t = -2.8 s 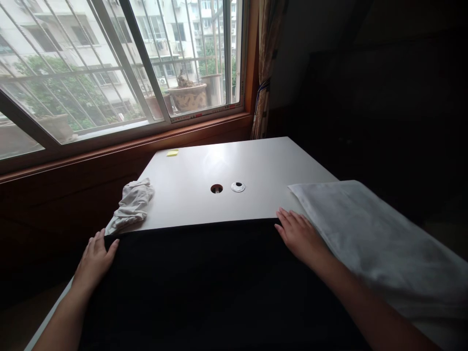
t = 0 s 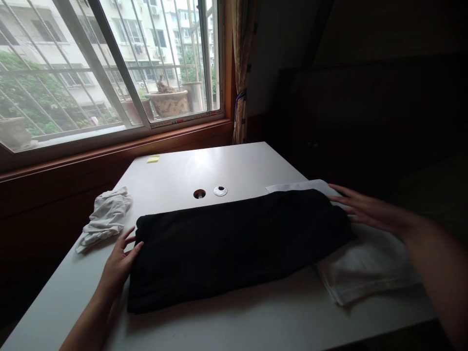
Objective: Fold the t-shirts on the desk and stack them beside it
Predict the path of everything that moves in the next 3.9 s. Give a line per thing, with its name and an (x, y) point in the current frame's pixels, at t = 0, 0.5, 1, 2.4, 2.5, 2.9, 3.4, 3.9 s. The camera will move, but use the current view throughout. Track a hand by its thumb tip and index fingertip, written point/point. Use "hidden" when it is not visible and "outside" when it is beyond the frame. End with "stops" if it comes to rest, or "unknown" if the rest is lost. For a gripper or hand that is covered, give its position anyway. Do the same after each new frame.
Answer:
black t-shirt: (238, 244) (243, 247) (242, 244) (202, 257) (212, 256) (216, 256) stops
left hand: (145, 239)/(135, 227) (144, 242)/(134, 229) (143, 242)/(134, 230) (149, 253)/(144, 234) (155, 259)/(153, 237) (156, 247)/(159, 242) (180, 227)/(181, 218) (186, 228)/(184, 225)
right hand: (338, 195)/(332, 188) (350, 220)/(343, 207) (353, 224)/(348, 215) (251, 231)/(243, 216) (259, 225)/(253, 211) (239, 270)/(239, 269) (235, 285)/(243, 286) (236, 284)/(245, 286)

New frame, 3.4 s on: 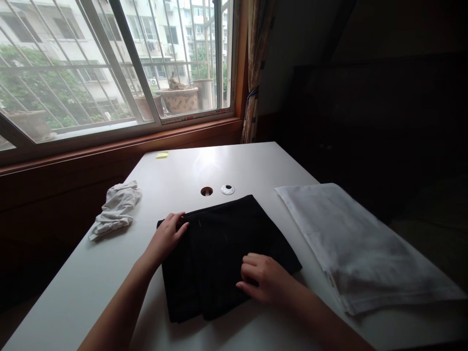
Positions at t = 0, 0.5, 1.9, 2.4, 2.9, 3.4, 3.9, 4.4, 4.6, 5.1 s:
black t-shirt: (222, 253) (223, 252) (224, 253) (224, 253) (225, 252) (225, 250) (213, 253) (215, 251) (213, 260) (213, 260)
left hand: (188, 223)/(188, 214) (194, 224)/(191, 221) (191, 223)/(190, 219) (192, 223)/(190, 220) (190, 220)/(189, 219) (190, 214)/(189, 211) (161, 207)/(159, 201) (158, 221)/(158, 215) (171, 225)/(178, 215) (197, 237)/(197, 219)
right hand: (241, 284)/(249, 286) (242, 283)/(251, 286) (242, 284)/(252, 287) (243, 284)/(252, 287) (229, 315)/(229, 295) (224, 296)/(221, 297) (184, 319)/(180, 317) (196, 294)/(196, 297) (221, 248)/(214, 235) (232, 287)/(215, 257)

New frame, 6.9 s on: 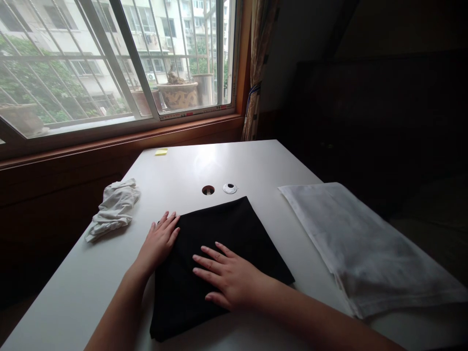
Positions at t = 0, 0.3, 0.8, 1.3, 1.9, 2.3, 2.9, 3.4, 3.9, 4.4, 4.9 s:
black t-shirt: (216, 261) (216, 261) (216, 261) (216, 261) (216, 261) (216, 261) (216, 261) (216, 261) (217, 265) (226, 261) (226, 259)
left hand: (177, 229)/(181, 217) (171, 227)/(173, 215) (170, 228)/(173, 216) (171, 228)/(173, 215) (171, 228)/(172, 215) (170, 229)/(171, 215) (170, 228)/(172, 215) (169, 228)/(171, 214) (168, 227)/(170, 214) (168, 267)/(176, 251) (187, 244)/(183, 221)
right hand: (208, 301)/(193, 271) (212, 342)/(190, 326) outside/(161, 299) (207, 305)/(198, 265) (250, 241)/(248, 220) (213, 242)/(210, 220) (225, 243)/(220, 221) outside/(183, 311) (244, 296)/(233, 294) (282, 229)/(274, 230) (264, 241)/(269, 224)

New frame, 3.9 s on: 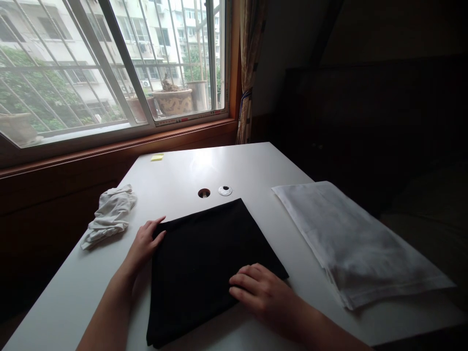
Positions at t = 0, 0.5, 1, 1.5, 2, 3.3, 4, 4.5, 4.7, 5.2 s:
black t-shirt: (212, 265) (221, 261) (222, 260) (223, 256) (230, 264) stops
left hand: (164, 231)/(166, 218) (165, 270)/(173, 254) (183, 247)/(179, 224) (181, 272)/(184, 237) (181, 278)/(190, 255) (178, 217)/(176, 206) (180, 219)/(178, 207) stops
right hand: (239, 294)/(229, 293) (275, 228)/(267, 229) (258, 240)/(262, 223) (256, 236)/(254, 219) (253, 216)/(248, 204) (252, 202)/(248, 196) (252, 202)/(245, 193) (225, 277)/(212, 248) (235, 298)/(215, 268) (186, 297)/(182, 259)

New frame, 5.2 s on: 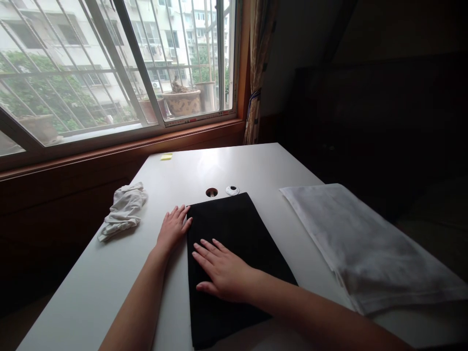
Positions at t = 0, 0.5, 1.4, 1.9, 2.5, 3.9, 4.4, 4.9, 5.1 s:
black t-shirt: (238, 263) (238, 263) (237, 263) (237, 261) (252, 265) (387, 242) (378, 243) (368, 249) (377, 248)
left hand: (190, 219)/(189, 207) (191, 219)/(190, 208) (190, 219)/(189, 207) (197, 216)/(186, 200) (216, 234)/(215, 211) (326, 206)/(305, 182) (358, 251)/(339, 225) (353, 272)/(351, 264) (352, 285)/(357, 275)
right hand: (196, 290)/(192, 255) (202, 339)/(186, 303) (265, 229)/(261, 219) (263, 237)/(261, 219) (286, 254)/(286, 230) (441, 220)/(431, 202) unknown

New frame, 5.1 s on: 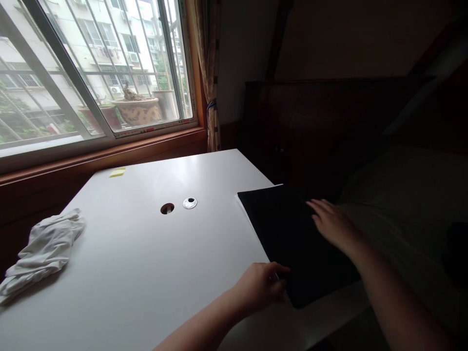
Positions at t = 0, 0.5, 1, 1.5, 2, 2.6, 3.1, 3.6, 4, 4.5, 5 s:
crumpled white t-shirt: (44, 253) (44, 253) (44, 253) (44, 253) (44, 253) (44, 253) (47, 249) (187, 261) (212, 266) (208, 284) (200, 276)
left hand: (285, 286)/(291, 272) (280, 306)/(292, 284) (286, 318)/(294, 290) (285, 321)/(293, 293) (281, 324)/(291, 298) (158, 255)/(159, 245) (61, 266)/(61, 258) (168, 300)/(187, 288) (162, 262)/(179, 245) (176, 265)/(178, 258) (146, 256)/(150, 253)
right hand: (313, 217)/(306, 204) (287, 200)/(288, 193) (238, 211)/(234, 200) (261, 201)/(256, 195) (279, 218)/(277, 206) (215, 303)/(202, 278) (216, 296)/(202, 281) (219, 283)/(212, 259) (226, 275)/(212, 261) (207, 269)/(202, 250) (215, 211)/(211, 210)

